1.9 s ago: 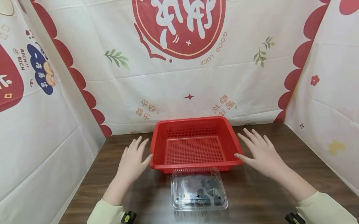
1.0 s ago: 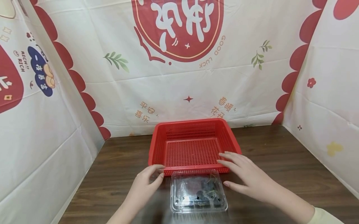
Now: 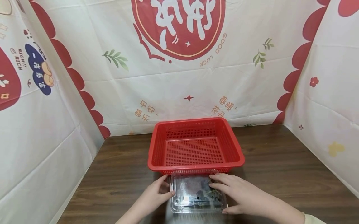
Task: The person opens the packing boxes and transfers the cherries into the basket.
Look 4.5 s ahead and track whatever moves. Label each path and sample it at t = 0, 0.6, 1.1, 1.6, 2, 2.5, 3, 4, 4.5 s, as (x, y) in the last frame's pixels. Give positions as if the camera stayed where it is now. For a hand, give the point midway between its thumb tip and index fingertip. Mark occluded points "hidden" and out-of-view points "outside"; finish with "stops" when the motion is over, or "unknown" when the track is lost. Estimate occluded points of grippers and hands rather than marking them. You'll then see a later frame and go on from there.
clear plastic clamshell box: (199, 192) (198, 193) (199, 194) (199, 199) (199, 198) (199, 199) (198, 199) (208, 204) (210, 202)
left hand: (178, 183) (180, 186) (179, 182) (182, 183) (182, 184) (182, 185) (178, 185) (186, 205) (192, 208)
right hand: (221, 199) (220, 200) (222, 200) (225, 199) (218, 207) (213, 208) (212, 208) stops

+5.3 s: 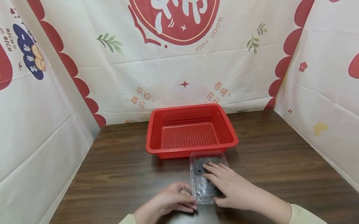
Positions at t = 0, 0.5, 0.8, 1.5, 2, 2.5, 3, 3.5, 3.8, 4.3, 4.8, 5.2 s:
left hand: (201, 196) (204, 202) (205, 202) (206, 198) (205, 198) (204, 196) (204, 196) (204, 196) (206, 194) (201, 182) (200, 166) (198, 160)
right hand: (213, 187) (212, 187) (206, 193) (202, 196) (201, 200) (203, 199) (203, 199) (207, 196) stops

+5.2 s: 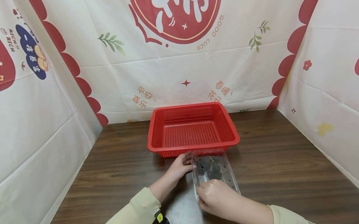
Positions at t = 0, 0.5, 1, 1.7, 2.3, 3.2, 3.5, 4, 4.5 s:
clear plastic clamshell box: (214, 175) (214, 175) (213, 175) (213, 176) (211, 177) (214, 181) (214, 182) (218, 182) (219, 181)
left hand: (199, 159) (200, 157) (200, 156) (199, 156) (196, 156) (200, 169) stops
right hand: (209, 198) (210, 197) (210, 195) (210, 197) (215, 200) (227, 199) (239, 195) (263, 192) (278, 187)

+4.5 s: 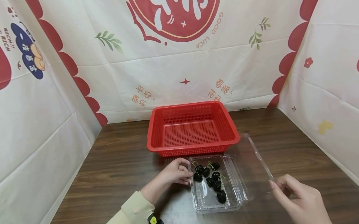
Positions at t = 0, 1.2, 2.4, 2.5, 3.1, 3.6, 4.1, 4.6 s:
left hand: (197, 169) (195, 162) (187, 157) (187, 159) (184, 152) (174, 132) (166, 119) (162, 119)
right hand: (279, 187) (290, 185) (253, 175) (250, 175) (232, 170) (228, 169) (226, 168) (225, 170)

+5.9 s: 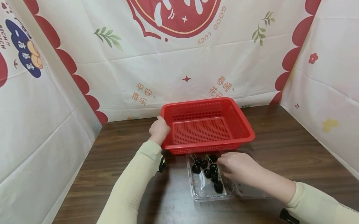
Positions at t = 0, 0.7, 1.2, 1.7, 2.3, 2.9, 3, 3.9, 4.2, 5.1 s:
pair of dark cherries with stems: (217, 182) (217, 183) (212, 180) (211, 168) (223, 140) (226, 128) (226, 126) (225, 119) (223, 118) (222, 127)
right hand: (229, 171) (227, 171) (225, 169) (225, 155) (240, 134) (244, 124) (244, 123) (243, 116) (241, 116) (236, 123)

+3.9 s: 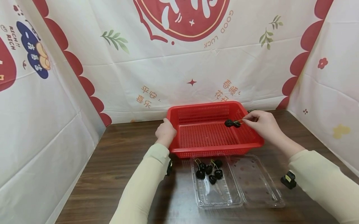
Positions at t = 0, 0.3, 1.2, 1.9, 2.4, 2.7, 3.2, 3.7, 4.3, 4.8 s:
pair of dark cherries with stems: (232, 123) (230, 123) (229, 131) (233, 136) stops
right hand: (250, 121) (248, 120) (242, 128) (242, 129) (242, 129) (242, 129) (242, 127) (242, 128) (234, 141) (224, 154)

